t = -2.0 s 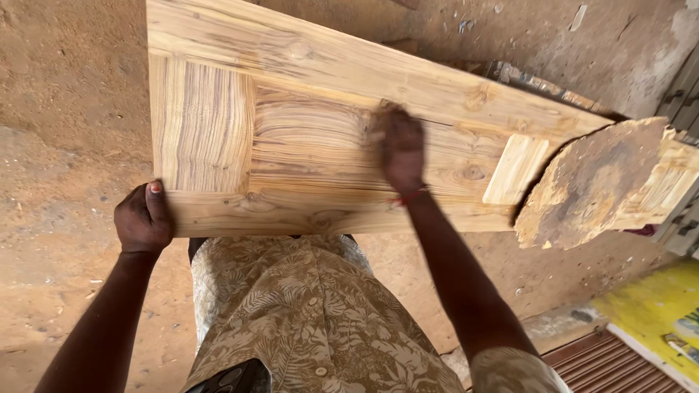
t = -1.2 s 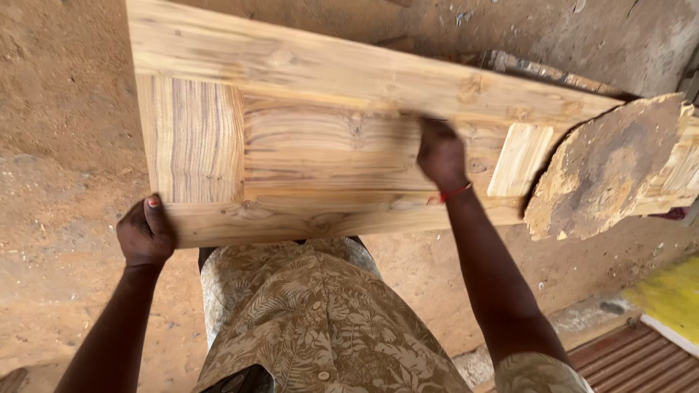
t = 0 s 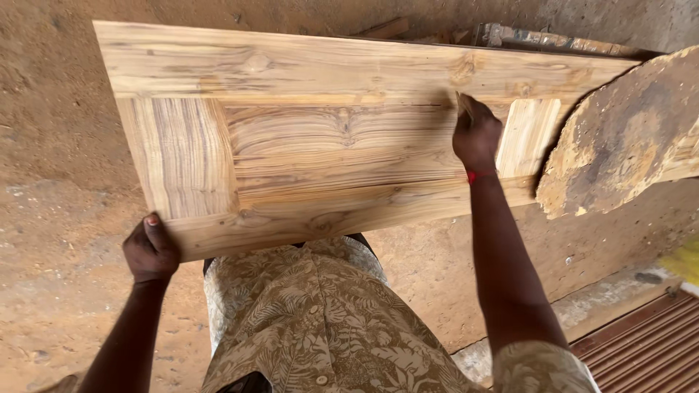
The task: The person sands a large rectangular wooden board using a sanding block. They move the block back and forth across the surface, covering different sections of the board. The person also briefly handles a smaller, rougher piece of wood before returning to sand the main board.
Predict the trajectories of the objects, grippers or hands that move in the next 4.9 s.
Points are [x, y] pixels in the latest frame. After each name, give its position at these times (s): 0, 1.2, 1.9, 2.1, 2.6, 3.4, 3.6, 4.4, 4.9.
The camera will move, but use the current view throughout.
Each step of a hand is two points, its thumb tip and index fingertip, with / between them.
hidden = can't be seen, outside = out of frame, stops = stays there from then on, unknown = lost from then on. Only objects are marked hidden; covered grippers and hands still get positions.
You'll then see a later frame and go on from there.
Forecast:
small flat putty scraper (sanding tool): [461, 105] [375, 159] [581, 173] [592, 144] [571, 142] [558, 159] [548, 174] [368, 85] [380, 58]
left hand: [150, 216]/[166, 226] [152, 214]/[157, 214] [411, 196]/[423, 179] [477, 192]/[492, 167] [489, 188]/[504, 163] [484, 187]/[498, 163] [489, 187]/[501, 166] [187, 153]/[181, 139] [175, 134]/[158, 126]
right hand: [465, 112]/[459, 95] [374, 164]/[370, 147] [580, 175]/[583, 165] [593, 148]/[592, 137] [571, 143]/[572, 143] [564, 167]/[555, 156] [550, 174]/[549, 164] [375, 96]/[365, 74] [392, 70]/[370, 58]

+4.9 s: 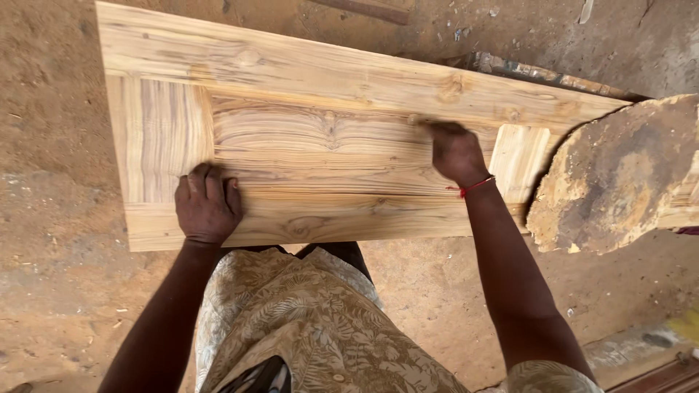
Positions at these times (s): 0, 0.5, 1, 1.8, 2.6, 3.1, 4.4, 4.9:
small flat putty scraper (sanding tool): [428, 124] [389, 124] [393, 127] [431, 133] [349, 103] [447, 121] [499, 127] [492, 127]
left hand: [231, 176]/[217, 168] [232, 175]/[219, 166] [232, 173]/[218, 162] [226, 173]/[215, 163] [219, 167]/[206, 156] [226, 168]/[214, 157] [230, 163]/[213, 158] [230, 161]/[212, 153]
right hand: [438, 136]/[419, 124] [400, 141]/[387, 119] [402, 138]/[379, 125] [434, 141]/[426, 126] [341, 112]/[341, 91] [450, 126]/[452, 107] [500, 139]/[494, 119] [489, 150]/[494, 123]

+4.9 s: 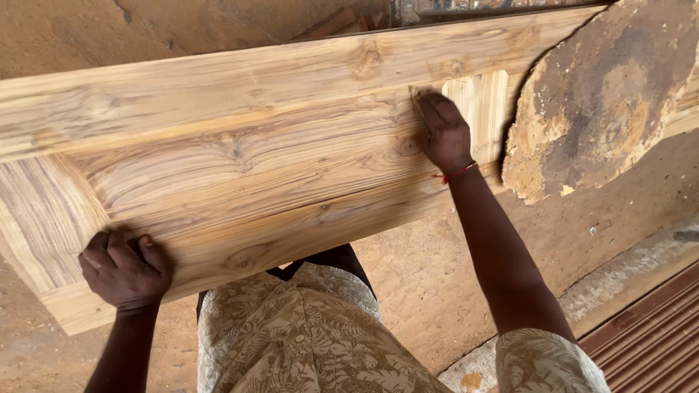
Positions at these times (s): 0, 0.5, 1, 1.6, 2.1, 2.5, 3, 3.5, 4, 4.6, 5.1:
small flat putty scraper (sanding tool): [419, 104] [444, 108] [406, 89] [243, 137] [388, 66] [380, 72] [382, 66] [385, 75] [417, 73] [334, 179] [330, 172]
left hand: [140, 239]/[121, 234] [140, 236]/[124, 233] [144, 232]/[128, 231] [149, 232]/[132, 228] [156, 245]/[139, 238] [159, 245]/[142, 237] [154, 246]/[138, 238] [156, 246]/[140, 239] [163, 245]/[146, 238] [159, 240]/[140, 234] [100, 268]/[93, 264]
right hand: [425, 128]/[419, 100] [453, 112]/[439, 100] [414, 95]/[406, 85] [267, 146]/[254, 132] [396, 74]/[383, 59] [385, 84]/[366, 69] [395, 69]/[379, 53] [401, 80]/[387, 62] [427, 78]/[420, 65] [337, 182]/[318, 167] [332, 178]/[323, 162]

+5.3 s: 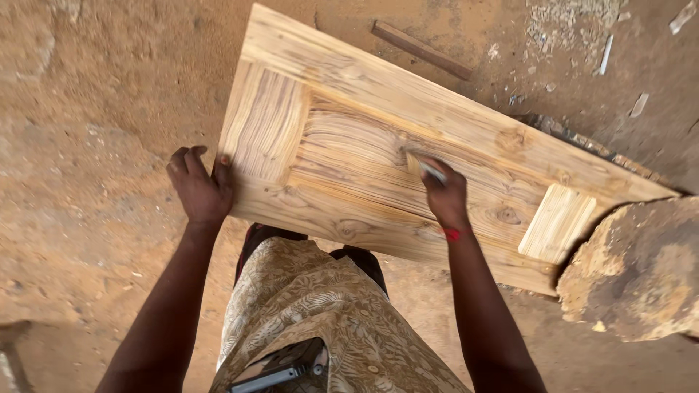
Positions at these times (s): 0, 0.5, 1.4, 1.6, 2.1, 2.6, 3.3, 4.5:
small flat putty scraper (sanding tool): [424, 166] [394, 114] [333, 122] [325, 95] [312, 84] [377, 135] [414, 131] [391, 133]
left hand: [223, 156]/[207, 148] [230, 150]/[214, 151] [231, 150]/[216, 152] [233, 151]/[217, 153] [241, 153]/[225, 157] [244, 150]/[225, 156] [240, 143]/[219, 149] [236, 145]/[213, 148]
right hand: [423, 171]/[423, 155] [397, 123]/[383, 107] [341, 139]/[332, 118] [336, 113]/[329, 93] [328, 88]/[311, 82] [400, 138]/[373, 138] [418, 136]/[414, 118] [401, 143]/[386, 124]

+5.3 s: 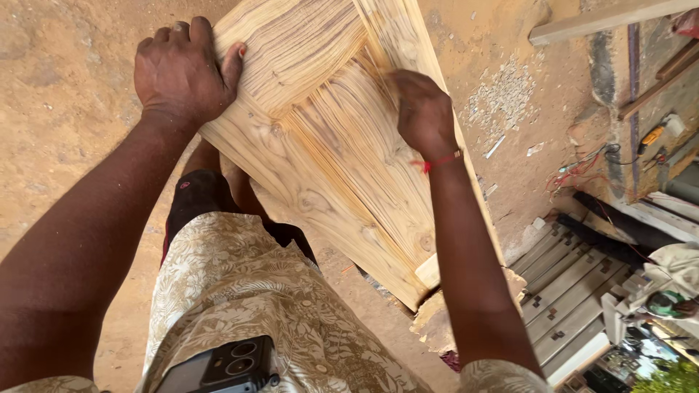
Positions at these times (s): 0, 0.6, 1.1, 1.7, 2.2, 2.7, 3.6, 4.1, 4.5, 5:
small flat putty scraper (sanding tool): [393, 80] [427, 122] [406, 125] [422, 145] [428, 133] [421, 150] [399, 154] [406, 155] [392, 225] [406, 205]
left hand: [237, 50]/[197, 49] [231, 45]/[195, 45] [236, 41]/[196, 40] [228, 47]/[194, 42] [245, 43]/[202, 31] [243, 41]/[204, 35] [243, 33]/[197, 32] unknown
right hand: [407, 92]/[392, 78] [432, 133]/[430, 115] [409, 144]/[407, 124] [429, 162]/[421, 148] [435, 148]/[429, 132] [431, 158]/[422, 142] [402, 169]/[396, 154] [410, 172]/[401, 155] [399, 235]/[389, 220] [408, 220]/[407, 205]

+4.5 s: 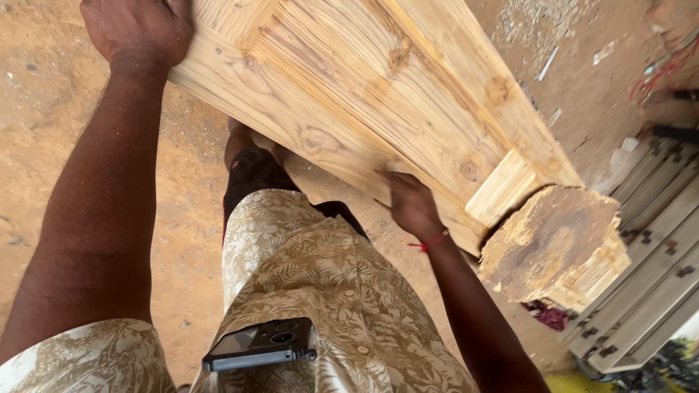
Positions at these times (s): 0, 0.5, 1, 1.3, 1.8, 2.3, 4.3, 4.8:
small flat putty scraper (sanding tool): [387, 176] [402, 153] [385, 154] [420, 175] [399, 156] [377, 144] [294, 140] [276, 142]
right hand: [396, 185]/[382, 170] [407, 169]/[402, 153] [396, 178]/[390, 153] [414, 184]/[411, 164] [398, 167]/[396, 147] [382, 158]/[372, 133] [318, 159]/[289, 144] [295, 161]/[273, 143]

